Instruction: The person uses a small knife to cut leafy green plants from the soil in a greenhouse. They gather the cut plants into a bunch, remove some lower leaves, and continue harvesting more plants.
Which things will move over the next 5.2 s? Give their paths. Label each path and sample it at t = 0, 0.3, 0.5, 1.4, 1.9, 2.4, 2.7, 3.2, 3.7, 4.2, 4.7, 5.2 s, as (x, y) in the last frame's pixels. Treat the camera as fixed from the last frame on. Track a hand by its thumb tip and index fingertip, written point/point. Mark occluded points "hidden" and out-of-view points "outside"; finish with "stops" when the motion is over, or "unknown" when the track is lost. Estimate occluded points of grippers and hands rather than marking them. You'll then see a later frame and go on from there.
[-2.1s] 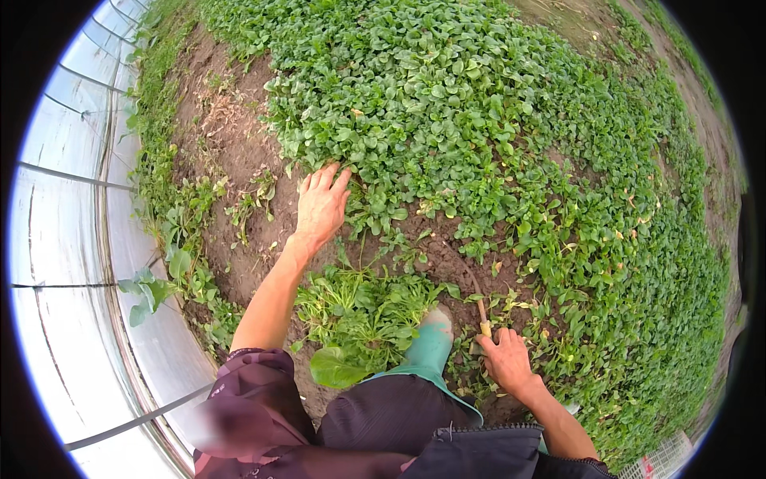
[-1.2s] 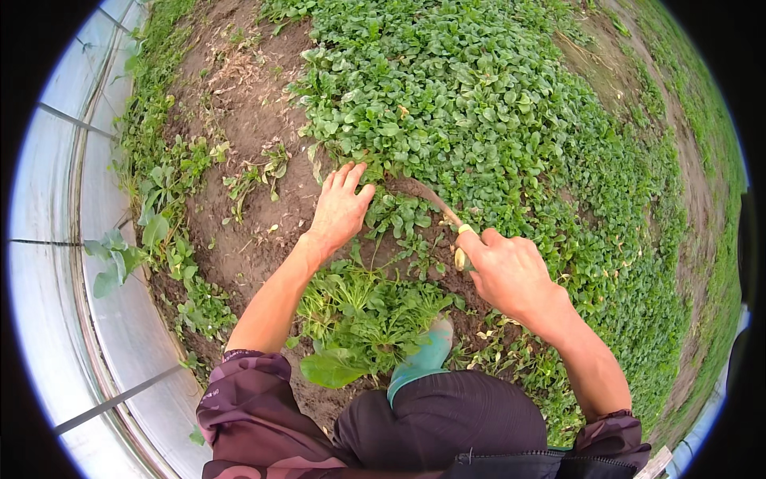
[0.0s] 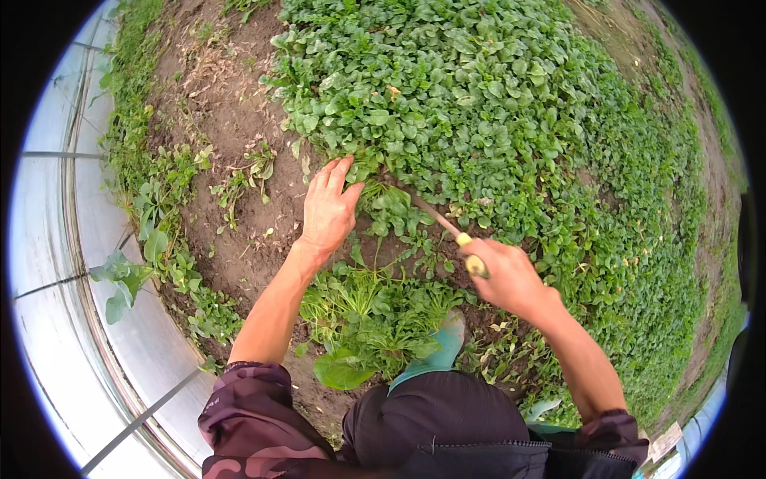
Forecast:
small curved knife with yellow-green handle: (448, 225) (449, 225) (460, 219) (429, 215) (433, 222) (439, 239) (428, 214) (435, 235) (427, 211) (417, 191) (411, 170) (394, 181)
bunch of leafy green plants: (365, 177) (357, 182) (360, 203) (367, 179) (386, 175) (374, 170) (382, 168) (371, 166) (370, 156) (377, 147) (357, 145) (360, 149)
left hand: (347, 197)/(358, 183) (329, 203)/(340, 186) (318, 226)/(331, 211) (342, 172)/(346, 166) (375, 150)/(399, 131) (362, 154)/(365, 147) (372, 148)/(374, 141) (353, 150)/(360, 143) (346, 153)/(352, 146) (346, 149)/(352, 141) (327, 133)/(339, 114) (329, 139)/(337, 126)
right hand: (469, 269)/(464, 252) (474, 274)/(468, 251) (481, 274)/(477, 248) (432, 267)/(436, 246) (444, 276)/(448, 257) (437, 279)/(440, 261) (430, 265)/(436, 242) (430, 276)/(435, 256) (438, 258)/(436, 240) (425, 234)/(426, 221) (419, 206)/(417, 188) (415, 225)/(411, 205)

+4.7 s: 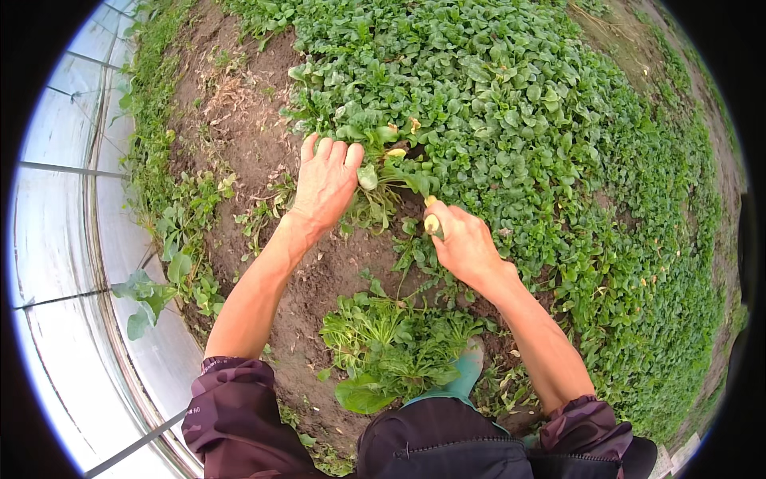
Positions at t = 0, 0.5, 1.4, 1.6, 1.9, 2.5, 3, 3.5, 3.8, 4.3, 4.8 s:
small curved knife with yellow-green handle: (430, 201) (413, 213) (460, 259) (456, 264) (466, 271) (510, 318) (524, 353) stops
bunch of leafy green plants: (376, 177) (379, 180) (362, 181) (365, 193) (346, 126) (490, 183) (577, 271) (584, 290) (544, 285) (501, 358) outside
left hand: (346, 167)/(356, 148) (349, 173)/(356, 160) (337, 198)/(352, 185) (329, 188)/(349, 175) (340, 185)/(363, 173) (454, 195)/(451, 186) (556, 285)/(566, 277) (555, 291)/(557, 275) (494, 290)/(498, 282) (477, 365)/(480, 343) outside
right hand: (438, 237)/(435, 220) (434, 256)/(430, 237) (466, 303)/(468, 285) (467, 311)/(469, 290) (472, 313)/(473, 294) (512, 361)/(513, 348) (605, 328)/(614, 317) (593, 334)/(607, 329) (577, 337)/(588, 327) (542, 375)/(531, 369) outside

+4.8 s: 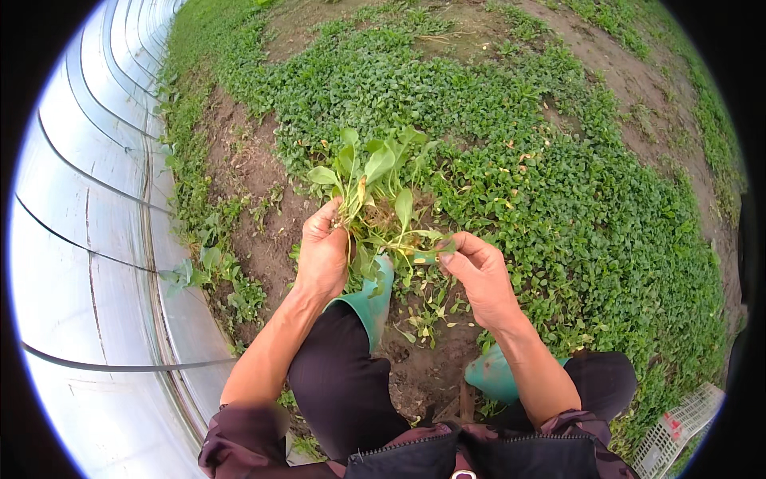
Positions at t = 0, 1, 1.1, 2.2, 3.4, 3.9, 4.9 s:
bunch of leafy green plants: (375, 198) (461, 258) (465, 260) (462, 285) (467, 279) (469, 303) (462, 284)
left hand: (354, 223)/(364, 198) (426, 263)/(438, 250) (432, 265)/(447, 254) (444, 286)/(439, 259) (463, 296)/(465, 282) (442, 291)/(449, 282) (431, 289)/(437, 282)
right hand: (442, 251)/(437, 251) (509, 335)/(508, 334) (511, 332)/(510, 331) (466, 339)/(477, 335) (485, 316)/(495, 313) (487, 365)/(492, 368) (504, 354)/(510, 355)

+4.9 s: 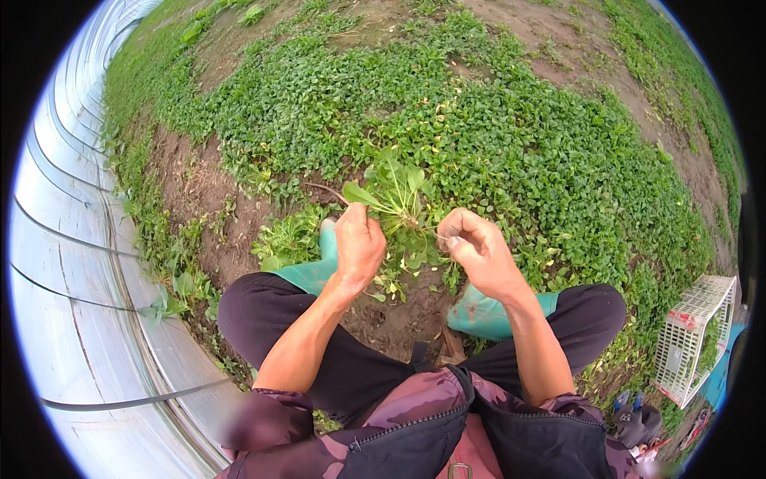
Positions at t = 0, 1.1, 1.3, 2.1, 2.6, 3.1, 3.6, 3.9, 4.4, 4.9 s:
left hand: (368, 216)/(372, 208) (361, 207)/(368, 200) (366, 202)/(371, 198) (371, 209)/(391, 192) (375, 202)/(390, 197) (366, 201)/(384, 198) (365, 201)/(379, 201) (364, 198)/(378, 199) (372, 204)/(385, 205) (366, 205)/(385, 202)
right hand: (447, 241)/(454, 241) (442, 239)/(444, 248) (436, 264)/(446, 258) (413, 252)/(420, 239) (418, 248)/(429, 233) (444, 216)/(449, 209) (449, 223)/(452, 223) (453, 238)/(461, 236) (449, 211)/(453, 210) (446, 231)/(447, 222)

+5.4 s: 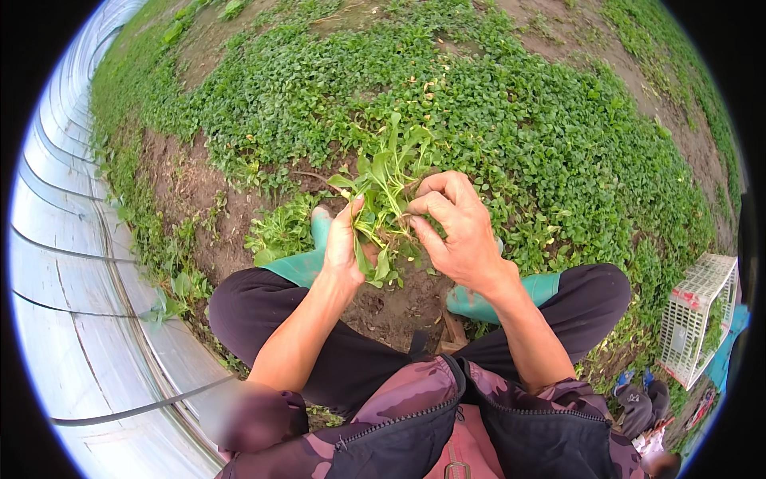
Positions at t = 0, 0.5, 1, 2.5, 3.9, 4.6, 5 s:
bunch of leafy green plants: (384, 194) (370, 189) (377, 193) (368, 191) (359, 186) (375, 188) (372, 196)
left hand: (359, 194)/(380, 191) (342, 191)/(359, 186) (356, 192)/(373, 192) (344, 189)/(359, 188) (335, 190)/(352, 187) (341, 191)/(366, 184) (338, 195)/(370, 183)
right hand: (416, 220)/(421, 209) (435, 258)/(439, 261) (406, 216)/(407, 200) (436, 231)/(439, 226) (415, 235)/(419, 229) (429, 221)/(432, 209) (399, 219)/(410, 205)

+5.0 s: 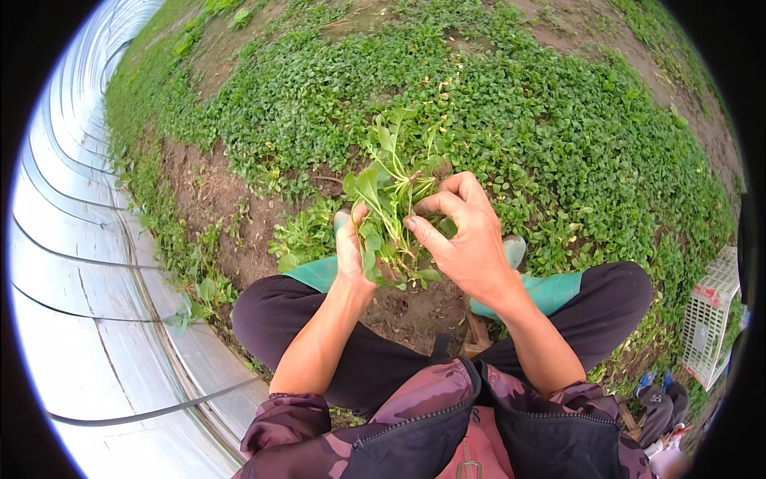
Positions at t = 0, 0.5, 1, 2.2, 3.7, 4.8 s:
bunch of leafy green plants: (390, 201) (372, 202) (375, 225) (391, 226) (403, 228) (377, 231)
left hand: (356, 201)/(388, 188) (333, 201)/(364, 188) (352, 205)/(376, 196) (373, 205)/(400, 188) (372, 200)/(394, 199) (362, 194)/(385, 196)
right hand: (417, 224)/(427, 210) (440, 245)/(446, 242) (413, 267)/(417, 265) (425, 217)/(428, 186) (454, 239)/(458, 252) (473, 254)/(479, 256)

